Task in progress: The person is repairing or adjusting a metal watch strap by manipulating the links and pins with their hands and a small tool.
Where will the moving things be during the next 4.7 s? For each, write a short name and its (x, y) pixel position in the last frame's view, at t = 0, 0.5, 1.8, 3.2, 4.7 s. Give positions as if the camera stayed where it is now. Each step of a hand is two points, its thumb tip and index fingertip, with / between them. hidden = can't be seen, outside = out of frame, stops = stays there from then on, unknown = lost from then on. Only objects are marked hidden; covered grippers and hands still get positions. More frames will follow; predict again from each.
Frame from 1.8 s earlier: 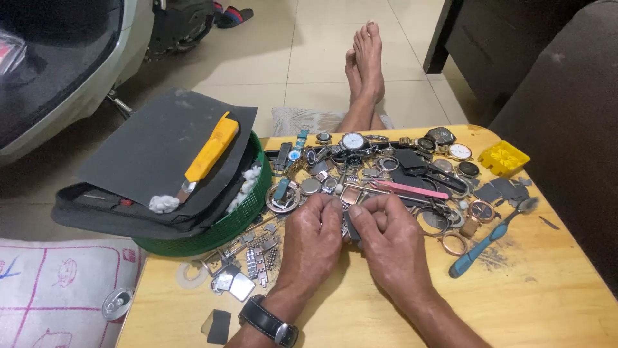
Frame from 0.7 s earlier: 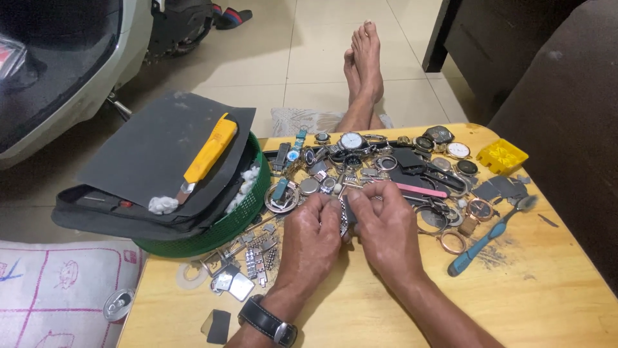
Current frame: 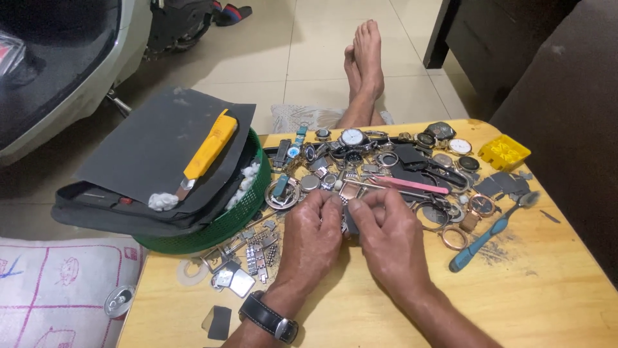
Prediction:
silver metal link watch: (344, 218) (346, 216) (349, 221) (355, 223) (361, 222)
small dark sandpaper piece: (351, 221) (352, 211) (355, 219) (355, 209) (358, 202)
left hand: (339, 203)/(346, 210) (341, 205)/(348, 212) (345, 206)/(351, 217) (349, 210)/(358, 215) (356, 216)/(362, 222)
right hand: (355, 207)/(358, 207) (356, 197)/(357, 198) (356, 202)/(359, 209) (358, 198)/(358, 192) (360, 196)/(360, 191)

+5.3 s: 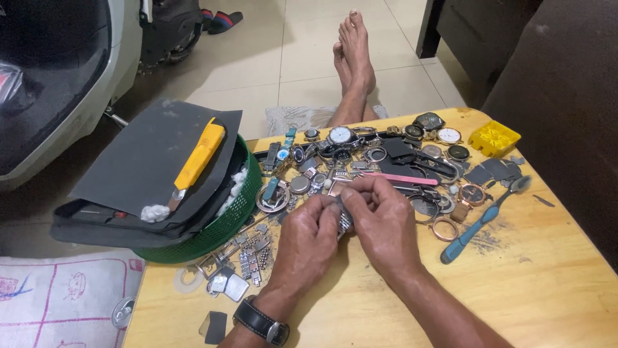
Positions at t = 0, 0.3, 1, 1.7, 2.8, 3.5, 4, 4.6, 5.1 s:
left hand: (338, 211)/(347, 214) (334, 206)/(344, 210) (343, 215)/(352, 219) (339, 210)/(348, 213) (332, 200)/(338, 211) (341, 217)/(348, 190) (338, 214)/(342, 187) (341, 214)/(339, 189) (337, 215)/(346, 221)
right hand: (344, 197)/(345, 192) (343, 201)/(343, 194) (346, 192)/(345, 188) (348, 193)/(346, 189) (345, 204)/(354, 181) (352, 193)/(358, 178) (351, 191)/(356, 175) (355, 195)/(363, 173) (352, 195)/(353, 184)

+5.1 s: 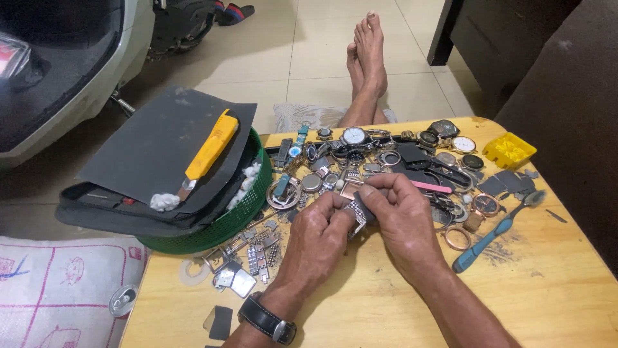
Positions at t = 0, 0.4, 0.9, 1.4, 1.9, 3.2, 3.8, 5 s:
silver metal link watch: (357, 216) (358, 218) (358, 217) (352, 211) (341, 215) (351, 216) (341, 209) (344, 211)
left hand: (348, 214)/(356, 221) (349, 213)/(354, 221) (350, 210)/(355, 218) (361, 219)/(360, 212) (354, 221)/(360, 216) (359, 224)/(362, 219) (362, 218)/(362, 213) (361, 219)/(362, 217)
right hand: (363, 195)/(364, 184) (357, 199)/(358, 187) (361, 201)/(365, 176) (363, 190)/(367, 179) (349, 205)/(352, 201) (359, 196)/(361, 192) (355, 199)/(359, 191) (351, 199)/(362, 192)

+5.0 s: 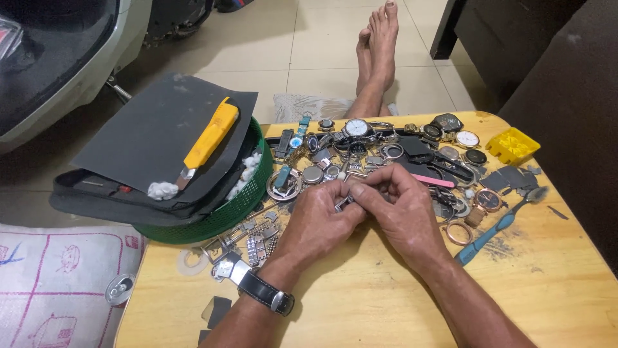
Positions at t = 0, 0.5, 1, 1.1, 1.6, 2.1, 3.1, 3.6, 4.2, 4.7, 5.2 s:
small dark sandpaper piece: hidden (371, 192) (377, 190) (381, 187) (358, 200) (365, 192) (358, 195) (358, 197) (370, 192) (359, 199) (364, 194)
right hand: (352, 191)/(363, 184) (361, 180)/(368, 173) (356, 191)/(366, 178) (357, 184)/(368, 175) (355, 190)/(358, 181) (355, 181)/(363, 174) (357, 185)/(362, 176) (358, 191)/(365, 175) (364, 184)/(372, 173) (357, 191)/(365, 180) (361, 183)/(365, 172)

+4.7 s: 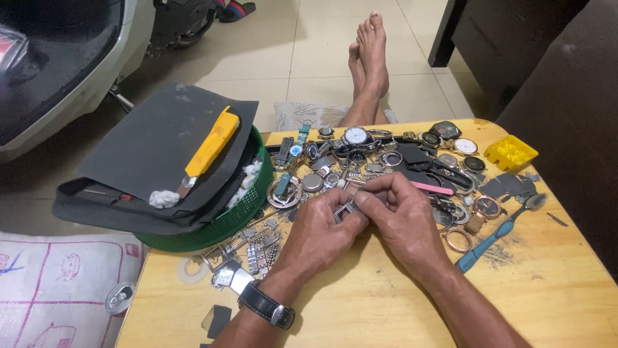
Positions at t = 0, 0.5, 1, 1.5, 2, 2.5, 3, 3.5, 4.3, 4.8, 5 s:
left hand: (361, 219)/(364, 212) (360, 218)/(366, 212) (359, 218)/(364, 213) (360, 219)/(366, 216) (363, 218)/(368, 213) (359, 218)/(365, 212) (358, 219)/(363, 215) (363, 221)/(370, 214) (358, 220)/(368, 214) (368, 223)/(369, 216) (374, 226)/(367, 214)
right hand: (357, 199)/(365, 188) (362, 190)/(365, 180) (358, 190)/(364, 185) (356, 193)/(361, 185) (364, 183)/(365, 178) (362, 191)/(364, 180) (353, 196)/(360, 182) (354, 192)/(362, 181) (349, 193)/(352, 185) (356, 194)/(358, 180) (363, 186)/(365, 177)

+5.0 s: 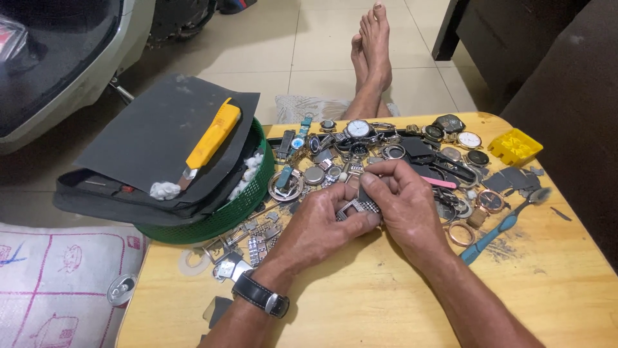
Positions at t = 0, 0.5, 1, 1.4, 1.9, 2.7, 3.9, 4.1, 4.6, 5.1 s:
left hand: (375, 219)/(368, 206) (370, 221)/(360, 204) (369, 219)/(365, 203) (362, 214)/(367, 206) (365, 216)/(370, 210) (363, 216)/(367, 213) (373, 222)/(362, 213) (373, 223)/(362, 210) (374, 218)/(366, 210) (371, 212)/(368, 205)
right hand: (363, 179)/(365, 169) (360, 184)/(360, 175) (357, 188)/(362, 174) (357, 188)/(353, 179) (359, 182)/(360, 174) (359, 178)/(362, 173) (354, 189)/(358, 171) (358, 181)/(358, 170) (361, 186)/(362, 175) (363, 184)/(365, 179)

